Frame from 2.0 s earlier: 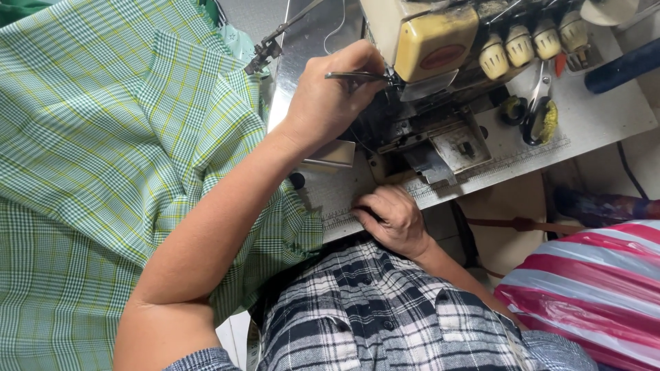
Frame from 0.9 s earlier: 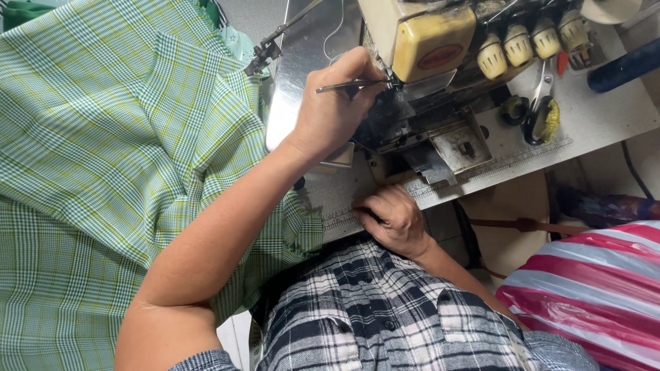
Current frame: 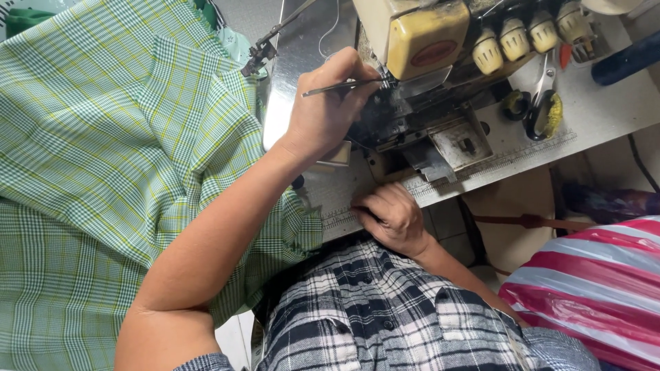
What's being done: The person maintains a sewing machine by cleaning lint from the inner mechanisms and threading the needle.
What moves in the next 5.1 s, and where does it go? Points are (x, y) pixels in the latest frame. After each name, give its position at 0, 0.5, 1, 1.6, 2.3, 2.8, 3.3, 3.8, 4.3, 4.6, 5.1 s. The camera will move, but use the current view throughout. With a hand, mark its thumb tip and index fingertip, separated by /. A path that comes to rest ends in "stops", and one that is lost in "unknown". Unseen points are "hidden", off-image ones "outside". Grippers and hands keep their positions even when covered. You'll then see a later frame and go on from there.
metal tweezers: (343, 87) (356, 100) (330, 127) (356, 120) (371, 136) (364, 128) (370, 147) (371, 143) (375, 153) (401, 172) (376, 195)
white sewing thread: (324, 41) (324, 41) (324, 41) (324, 41) (324, 41) (324, 41) (324, 41) (324, 41) (324, 41) (344, 78) (339, 96)
left hand: (376, 85)/(363, 85) (375, 86)/(362, 93) (364, 106)/(356, 110) (389, 97)/(384, 106) (395, 109)/(396, 111) (394, 102)/(395, 115) (398, 108)/(395, 113) (401, 110)/(397, 109) (406, 111)/(399, 118) (422, 135)/(411, 146) (392, 204)/(386, 196)
right hand: (353, 209)/(358, 205) (353, 208)/(355, 202) (355, 209)/(352, 201) (355, 211)/(353, 204) (357, 214)/(354, 204) (358, 214)/(353, 204) (358, 216)/(353, 203) (358, 216)/(353, 204) (360, 217)/(355, 204) (373, 218)/(367, 212) (521, 190)/(514, 178)

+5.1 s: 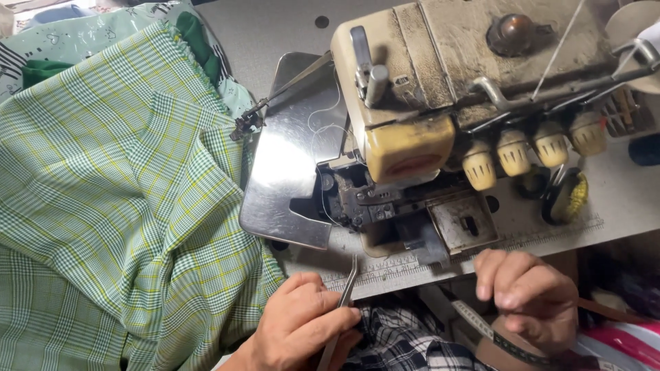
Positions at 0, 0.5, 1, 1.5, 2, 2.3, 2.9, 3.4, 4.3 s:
metal tweezers: (341, 312) (369, 335) (333, 305) (334, 251) (342, 239) (338, 242) outside (302, 158) (306, 158)
white sewing thread: (320, 185) (333, 224) (325, 161) (318, 146) (318, 146) (318, 146) (318, 146) (318, 146) (338, 129)
left hand: (355, 330)/(354, 312) (389, 324)/(390, 316) (349, 300)/(363, 292) (357, 226)/(366, 219) (362, 221)/(377, 213) (358, 220)/(371, 216) outside/(307, 362) (326, 169)/(327, 150) (326, 163)/(324, 154)
right hand: (512, 328)/(507, 308) (425, 307)/(408, 272) (435, 255)/(438, 255) (488, 221)/(491, 219) (487, 221)/(492, 221) (486, 222)/(492, 222) (499, 231)/(509, 234) (457, 245)/(469, 247) (383, 277)/(386, 274)

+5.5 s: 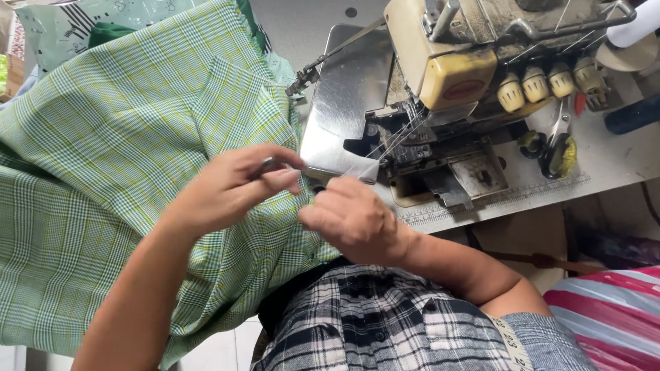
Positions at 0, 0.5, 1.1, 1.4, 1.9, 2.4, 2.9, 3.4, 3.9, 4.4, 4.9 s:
metal tweezers: (264, 168) (312, 162) (270, 148) (279, 154) (288, 183) (329, 169) (323, 148) (255, 118) (296, 112) (293, 144) (291, 171)
white sewing thread: (377, 153) (367, 145) (410, 158) (402, 173) (407, 167) (405, 168) (411, 167) (417, 168) (438, 175) (402, 183) hidden
shiny hinged cloth plate: (344, 106) (344, 106) (344, 106) (344, 106) (355, 106) (378, 103) (371, 104) (366, 117) stops
presser foot with swing arm: (306, 76) (306, 76) (306, 76) (306, 76) (306, 76) (306, 76) (306, 76) (306, 76) (306, 76) (306, 76) (319, 108)
left hand: (295, 177)/(306, 166) (338, 171)/(345, 178) (284, 143)/(299, 134) (298, 148)/(307, 141) (314, 141)/(316, 155) (356, 159)/(348, 162) (320, 145)/(322, 164) (255, 102)/(267, 124) (308, 97)/(318, 107) (375, 165)/(384, 177) (323, 154)/(328, 166)
right hand: (307, 213)/(305, 218) (315, 266)/(303, 264) (356, 231)/(347, 220) (352, 264)/(343, 251) (348, 265)/(336, 251) (352, 269)/(341, 255) (370, 275)/(358, 258) (385, 276)/(370, 257) (408, 276)/(393, 258) (341, 304)/(338, 289) (328, 108)/(310, 97)

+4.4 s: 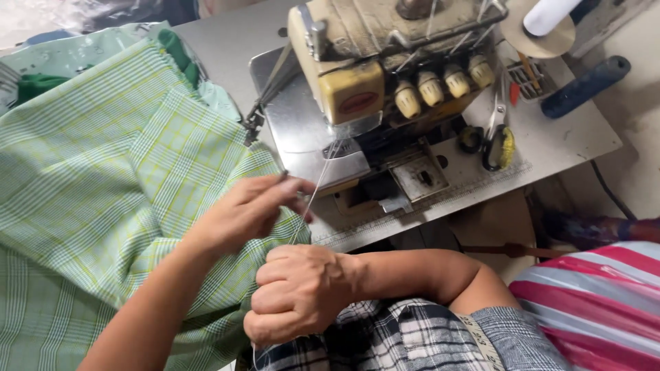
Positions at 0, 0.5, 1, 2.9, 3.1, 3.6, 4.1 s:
metal tweezers: (222, 172) (228, 197) (223, 151) (264, 112) (267, 105) (250, 97) (257, 94)
white sewing thread: (310, 202) hidden hidden (288, 120) (291, 121) (298, 119) (299, 119)
presser foot with swing arm: (254, 122) (234, 136) (279, 128) (298, 135) stops
left hand: (297, 184)/(315, 192) (257, 177)/(265, 187) (243, 149)/(249, 159) (275, 141)/(268, 126) (291, 129)/(272, 125) (286, 115)/(282, 118) (288, 107)/(283, 118)
right hand: (251, 334)/(260, 316) (245, 133)/(225, 125) (283, 118)/(279, 134) (356, 29)/(347, 12) (363, 35)/(352, 15) (335, 117)/(316, 94) (327, 150)/(313, 125)

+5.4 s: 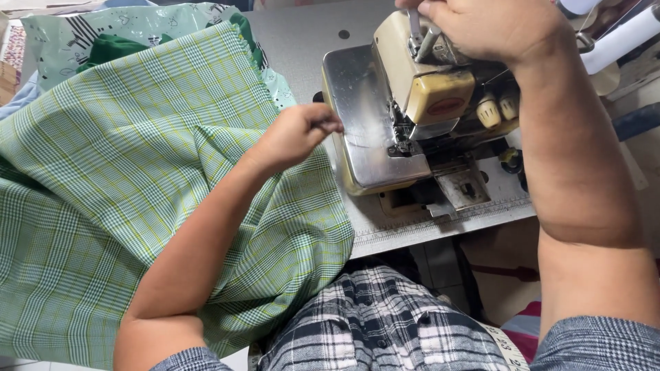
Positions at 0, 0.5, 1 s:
metal tweezers: (324, 123) (254, 101) (367, 128)
left hand: (335, 125)/(343, 132) (258, 78)/(271, 81) (357, 130)/(373, 112)

